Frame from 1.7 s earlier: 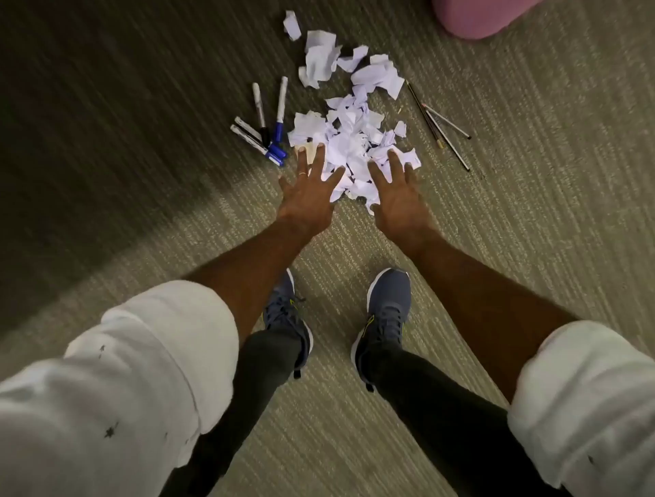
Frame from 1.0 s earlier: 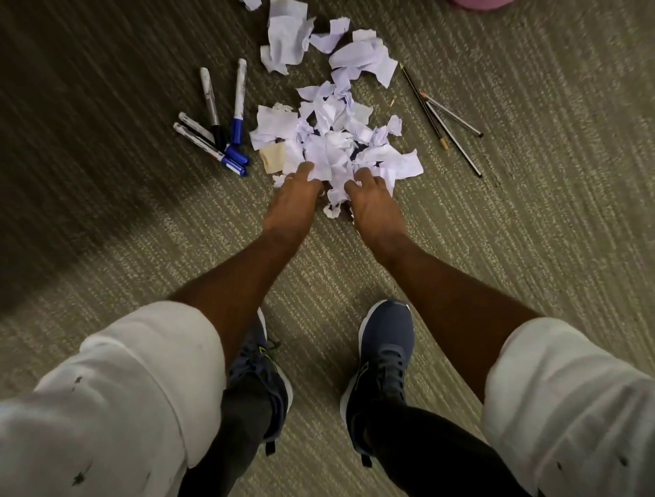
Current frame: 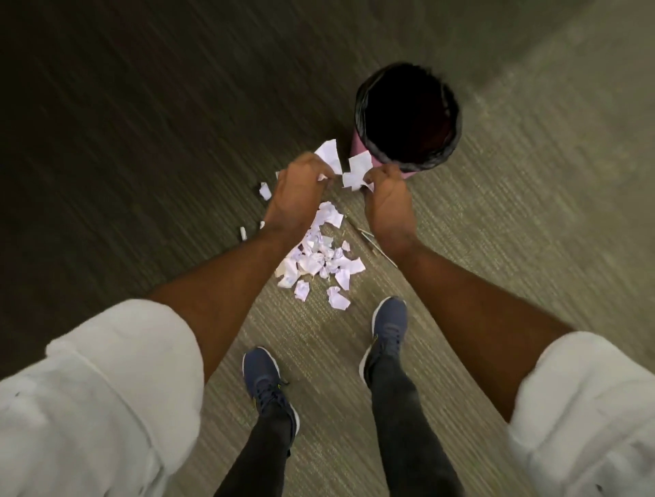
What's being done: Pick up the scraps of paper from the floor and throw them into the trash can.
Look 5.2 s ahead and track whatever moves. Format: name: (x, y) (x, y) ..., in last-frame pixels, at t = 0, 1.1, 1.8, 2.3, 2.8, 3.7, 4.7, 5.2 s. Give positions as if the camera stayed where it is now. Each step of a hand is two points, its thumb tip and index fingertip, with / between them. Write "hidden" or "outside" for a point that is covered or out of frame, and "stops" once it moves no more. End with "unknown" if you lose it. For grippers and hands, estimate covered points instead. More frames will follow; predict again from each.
bunch of white paper scraps: (327, 158) (432, 103) hidden hidden hidden hidden hidden hidden
bunch of white paper scraps: (358, 170) (434, 135) hidden hidden hidden hidden hidden hidden
white paper scrap: (302, 290) (302, 290) (302, 290) (302, 290) (302, 290) (295, 285) (317, 192) (403, 95)
crumpled white paper scraps: (338, 298) (338, 298) (338, 298) (338, 298) (338, 298) (335, 295) (372, 205) (428, 127)
left hand: (326, 176)/(331, 172) (427, 104)/(430, 79) (356, 194)/(351, 172) (307, 286)/(305, 269) (308, 303)/(301, 280) (291, 303)/(295, 296) (316, 219)/(326, 200) (397, 130)/(410, 112)
right hand: (374, 188)/(370, 176) (447, 103)/(453, 92) (383, 203)/(380, 184) (343, 297)/(341, 274) (338, 307)/(328, 278) (340, 295)/(334, 286) (384, 204)/(378, 196) (440, 112)/(437, 116)

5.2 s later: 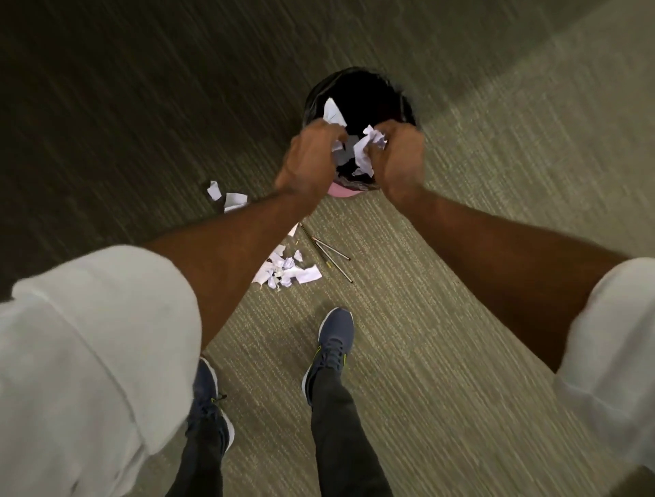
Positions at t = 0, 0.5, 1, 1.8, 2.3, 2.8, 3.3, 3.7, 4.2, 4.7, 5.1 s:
white paper scrap: (334, 113) (369, 137) hidden hidden hidden hidden hidden hidden hidden hidden hidden
bunch of white paper scraps: (264, 271) (264, 271) (264, 271) (264, 271) (264, 271) (264, 271) (270, 266) (262, 270) (276, 213) (348, 130) (355, 164)
bunch of white paper scraps: hidden hidden hidden (285, 276) (285, 276) (285, 276) (278, 280) (275, 273) (295, 218) (368, 138) hidden
left hand: (324, 152)/(342, 132) (360, 127)/(377, 91) (321, 181)/(326, 156) (241, 289)/(242, 268) (267, 292)/(270, 263) (276, 288)/(278, 258) (262, 286)/(273, 268) (250, 283)/(259, 269) (261, 231)/(274, 217) (340, 150)/(347, 133) (352, 145)/(367, 112)
right hand: (378, 135)/(377, 137) (403, 131)/(410, 108) (362, 182)/(361, 165) (292, 288)/(290, 269) (290, 299)/(302, 266) (295, 285)/(282, 259) (287, 274)/(282, 267) (286, 266)/(286, 269) (312, 218)/(309, 216) (381, 145)/(378, 140) (397, 140)/(401, 116)

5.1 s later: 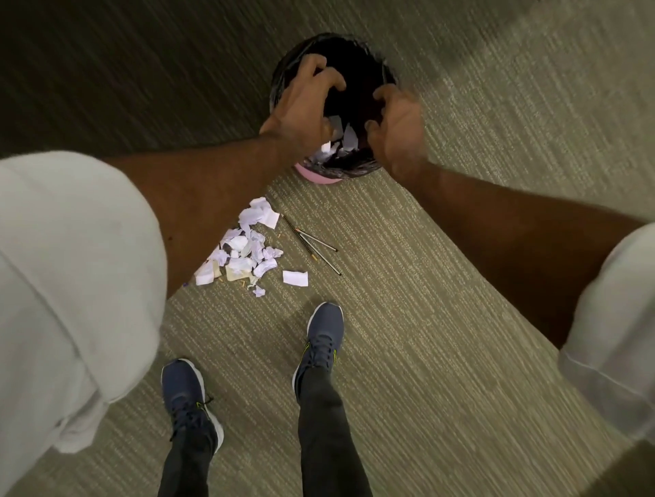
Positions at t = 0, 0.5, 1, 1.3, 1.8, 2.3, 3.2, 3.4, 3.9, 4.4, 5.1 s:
bunch of white and cream paper scraps: (239, 267) (239, 267) (239, 267) (239, 267) (239, 267) (239, 267) (236, 269) (227, 266) (225, 222) (276, 142) (340, 87)
white paper scrap: (296, 278) (296, 278) (296, 278) (296, 278) (296, 278) (285, 275) (266, 258) (263, 257) (265, 215) (326, 149) (335, 150)
left hand: (323, 128)/(337, 87) (285, 164)/(296, 132) (215, 234)/(218, 206) (212, 289)/(214, 263) (255, 314)/(231, 265) (264, 297)/(256, 265) (227, 282)/(234, 269) (217, 280)/(227, 269) (206, 237)/(219, 229) (259, 161)/(272, 147) (326, 104)/(336, 101)
right hand: (376, 120)/(380, 90) (341, 169)/(332, 148) (277, 251)/(272, 229) (283, 301)/(288, 275) (287, 295)/(283, 265) (287, 281)/(279, 264) (268, 263)/(263, 256) (264, 260)/(259, 254) (267, 218)/(262, 208) (321, 146)/(323, 141) (368, 112)/(363, 93)

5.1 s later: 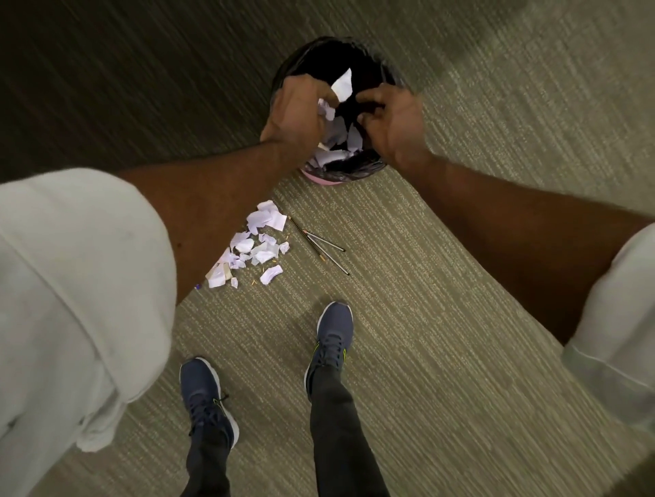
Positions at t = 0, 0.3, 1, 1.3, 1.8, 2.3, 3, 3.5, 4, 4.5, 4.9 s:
bunch of white and cream paper scraps: (336, 94) (337, 137) hidden hidden hidden hidden hidden hidden hidden hidden hidden
bunch of white and tan paper scraps: (219, 274) (219, 274) (219, 274) (219, 274) (219, 274) (220, 269) (200, 266) (208, 231) (253, 159) (316, 109) (334, 158)
bunch of white paper scraps: hidden hidden hidden (239, 244) (239, 244) (238, 242) (234, 246) (251, 200) (327, 136) (348, 146) (349, 144)
left hand: (321, 112)/(332, 108) (323, 109)/(329, 80) (229, 241)/(227, 232) (209, 288)/(209, 273) (231, 288)/(213, 267) (219, 284)/(220, 266) (195, 280)/(201, 267) (197, 232)/(206, 216) (253, 173)/(256, 158) (316, 123)/(306, 101) (330, 131)/(305, 96)
right hand: (365, 117)/(360, 98) (364, 117)/(355, 103) (285, 256)/(279, 239) (262, 280)/(256, 263) (250, 271)/(227, 257) (245, 255)/(230, 250) (227, 246)/(221, 243) (244, 211)/(237, 203) (325, 146)/(326, 138) (373, 121)/(362, 91) (368, 132)/(357, 101)

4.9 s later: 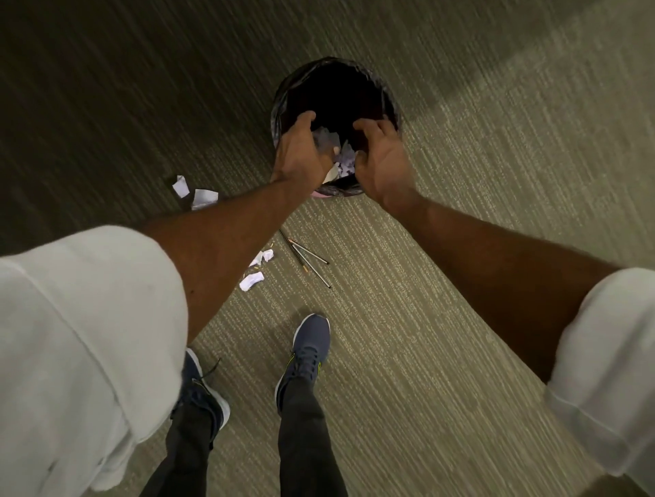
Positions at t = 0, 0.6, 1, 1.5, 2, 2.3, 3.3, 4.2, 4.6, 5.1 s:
bunch of white paper scraps: (180, 265) (180, 265) (180, 265) (180, 265) (188, 258) (191, 261) (190, 206) (315, 121) hidden hidden
bunch of white paper scraps: hidden (250, 254) (250, 254) (250, 254) (233, 245) (228, 246) (252, 185) (342, 138) hidden hidden
left hand: (332, 146)/(310, 109) (228, 246)/(208, 224) (209, 301)/(184, 282) (209, 282)/(189, 257) (204, 266)/(195, 248) (187, 264)/(192, 254) (181, 210)/(192, 200) (313, 133)/(316, 121) (302, 145)/(303, 127) (214, 223)/(212, 213)
right hand: (368, 152)/(360, 121) (280, 252)/(271, 217) (256, 298)/(251, 262) (257, 287)/(231, 262) (242, 262)/(220, 252) (238, 258)/(223, 249) (262, 213)/(248, 192) (351, 157)/(343, 125) (345, 156)/(338, 124) (280, 234)/(265, 209)

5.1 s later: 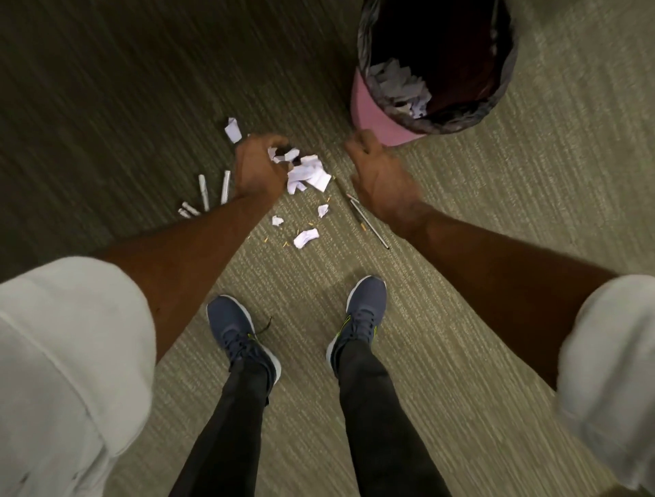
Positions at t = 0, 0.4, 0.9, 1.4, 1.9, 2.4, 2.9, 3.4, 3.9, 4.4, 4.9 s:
large white paper scraps: (257, 158) (257, 158) (261, 150) (262, 154) (261, 171) (273, 134) (372, 84) (462, 17) (451, 74) hidden hidden
bunch of folded white paper scraps: (309, 174) (309, 174) (305, 165) (300, 174) (298, 181) (319, 146) (413, 86) (497, 35) (464, 85) hidden hidden
left hand: (290, 162)/(287, 151) (270, 209)/(253, 186) (278, 180)/(262, 146) (261, 173)/(266, 164) (255, 183)/(261, 173) (278, 129)/(268, 146) (376, 80)/(364, 72) (461, 19)/outside outside outside (230, 115)/(217, 91)
right hand: (365, 177)/(348, 146) (319, 211)/(307, 181) (315, 196)/(295, 163) (307, 177)/(302, 173) (311, 172)/(310, 174) (345, 137)/(333, 135) (438, 89)/(430, 76) (498, 43)/(485, 41) (507, 31)/outside (413, 61)/(397, 39) (307, 153)/(292, 131)

